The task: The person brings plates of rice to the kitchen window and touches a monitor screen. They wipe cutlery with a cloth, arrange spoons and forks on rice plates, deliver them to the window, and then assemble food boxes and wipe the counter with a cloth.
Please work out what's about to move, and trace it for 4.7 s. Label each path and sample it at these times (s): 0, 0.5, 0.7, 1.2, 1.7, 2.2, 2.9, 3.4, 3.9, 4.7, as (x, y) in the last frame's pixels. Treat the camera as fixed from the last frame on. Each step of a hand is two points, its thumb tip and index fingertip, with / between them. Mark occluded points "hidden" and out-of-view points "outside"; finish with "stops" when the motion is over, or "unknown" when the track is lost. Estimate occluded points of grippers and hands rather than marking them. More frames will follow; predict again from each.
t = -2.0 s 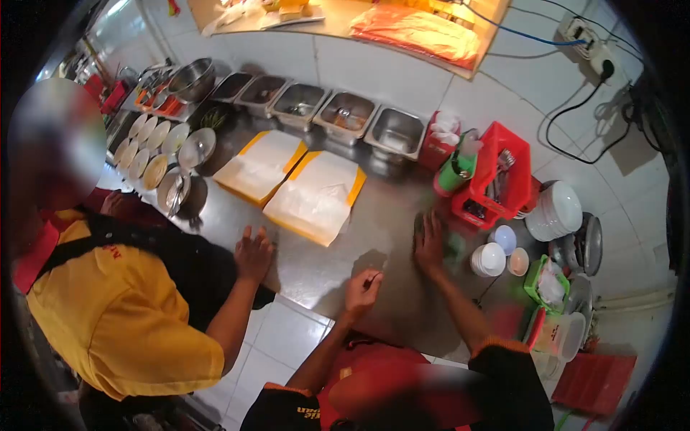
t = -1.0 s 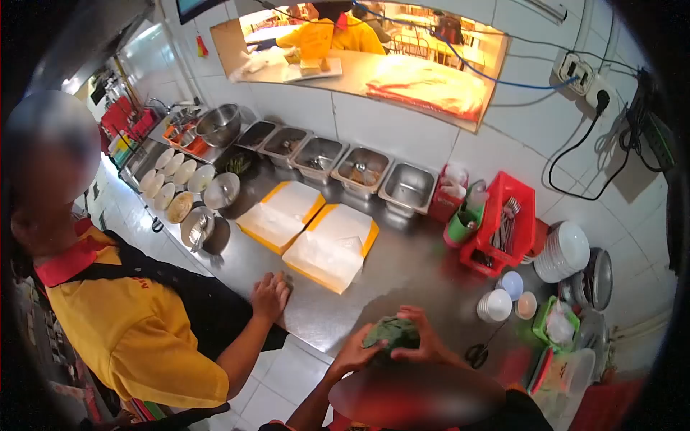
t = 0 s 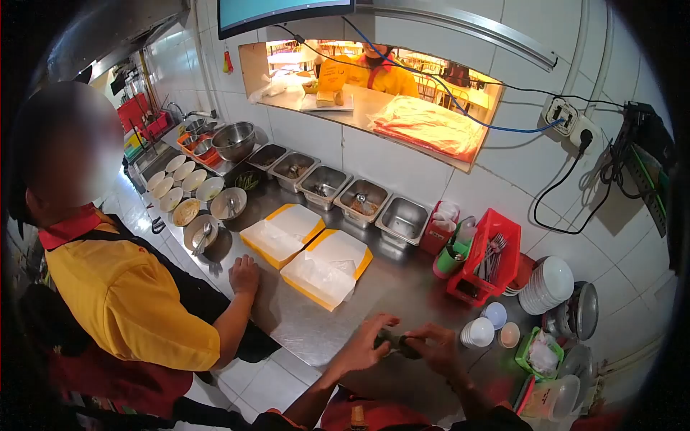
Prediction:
green cloth: (397, 342) (416, 353) (423, 350) (443, 297) (405, 344) (408, 347) (403, 346) (389, 341) stops
orange plastic serving spoon: hidden hidden hidden hidden hidden (568, 397) (553, 397) (554, 394) (567, 396) (575, 394)
left hand: (391, 342)/(397, 324) (395, 348)/(397, 336) (419, 345)/(422, 335) (388, 296)/(394, 291) (418, 348)/(413, 325) (413, 361)/(403, 344) (406, 358)/(392, 344) (397, 356)/(384, 341) stops
right hand: (410, 342)/(408, 336) (427, 348)/(428, 336) (436, 342)/(439, 333) (503, 325)/(499, 324) (551, 388)/(551, 386) (542, 383)/(540, 381) (548, 406)/(550, 404) (553, 401)/(552, 403) (565, 402)/(562, 407) (571, 401)/(565, 406)

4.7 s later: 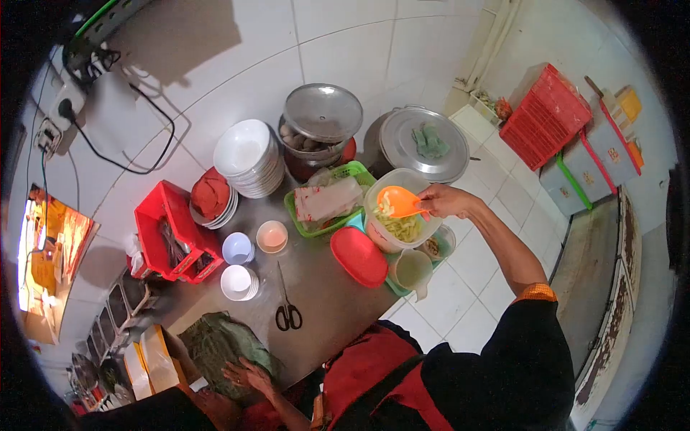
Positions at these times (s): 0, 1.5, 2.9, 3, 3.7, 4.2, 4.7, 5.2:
orange plastic serving spoon: (403, 203) (137, 354) (391, 211) (393, 209) (383, 209) (405, 199) (183, 332) (129, 392)
left hand: (240, 360)/(225, 363) (245, 354)/(227, 361) (244, 358)/(230, 363) (244, 359)/(230, 364) (244, 359)/(231, 365) (237, 360)/(226, 365) (220, 374)/(205, 382) (218, 375)/(205, 382)
right hand: (418, 205)/(419, 214) (147, 354)/(144, 346) (411, 209)/(411, 209) (412, 209)/(410, 211) (400, 198)/(407, 199) (428, 199)/(426, 206) (207, 315)/(212, 313) (136, 385)/(130, 383)

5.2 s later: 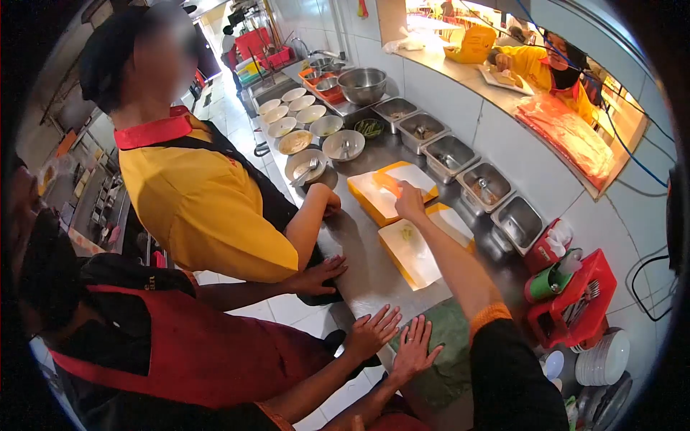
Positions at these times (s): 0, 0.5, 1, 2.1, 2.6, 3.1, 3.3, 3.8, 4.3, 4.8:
orange plastic serving spoon: (388, 183) (540, 321) hidden hidden hidden hidden hidden hidden outside outside
left hand: (442, 348)/(428, 323) (436, 340)/(432, 322) (441, 349)/(432, 328) (442, 371)/(432, 351) (443, 370)/(433, 350) (445, 349)/(436, 325) (443, 347)/(434, 322) (442, 345)/(434, 321) (444, 348)/(438, 325) (468, 371)/(467, 349)
right hand: (399, 197)/(399, 187) (535, 362)/(547, 348) unknown

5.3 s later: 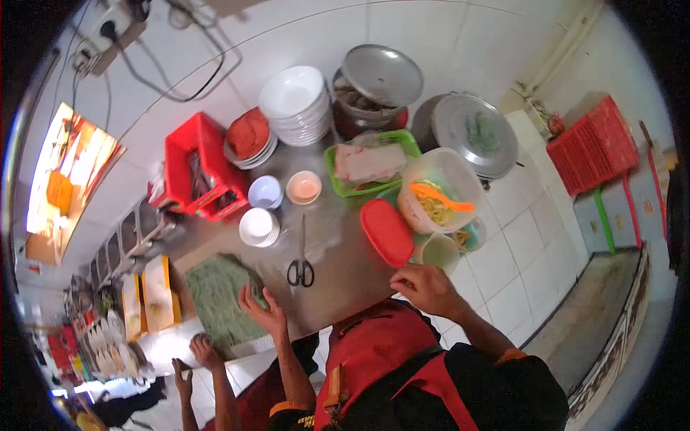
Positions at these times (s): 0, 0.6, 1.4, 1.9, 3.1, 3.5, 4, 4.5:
left hand: (263, 291)/(248, 285) (257, 300)/(245, 295) (288, 331)/(280, 326) (338, 375)/(326, 371) (376, 339)/(369, 333) (366, 317)/(381, 313) (353, 353)/(360, 348) (347, 385)/(344, 383)
right hand: (396, 285)/(400, 280) (299, 300)/(300, 292) (412, 281)/(412, 277) (416, 269)/(417, 267) (417, 273)/(418, 274) (371, 332)/(369, 324) (384, 295)/(383, 291) (387, 293)/(386, 289)

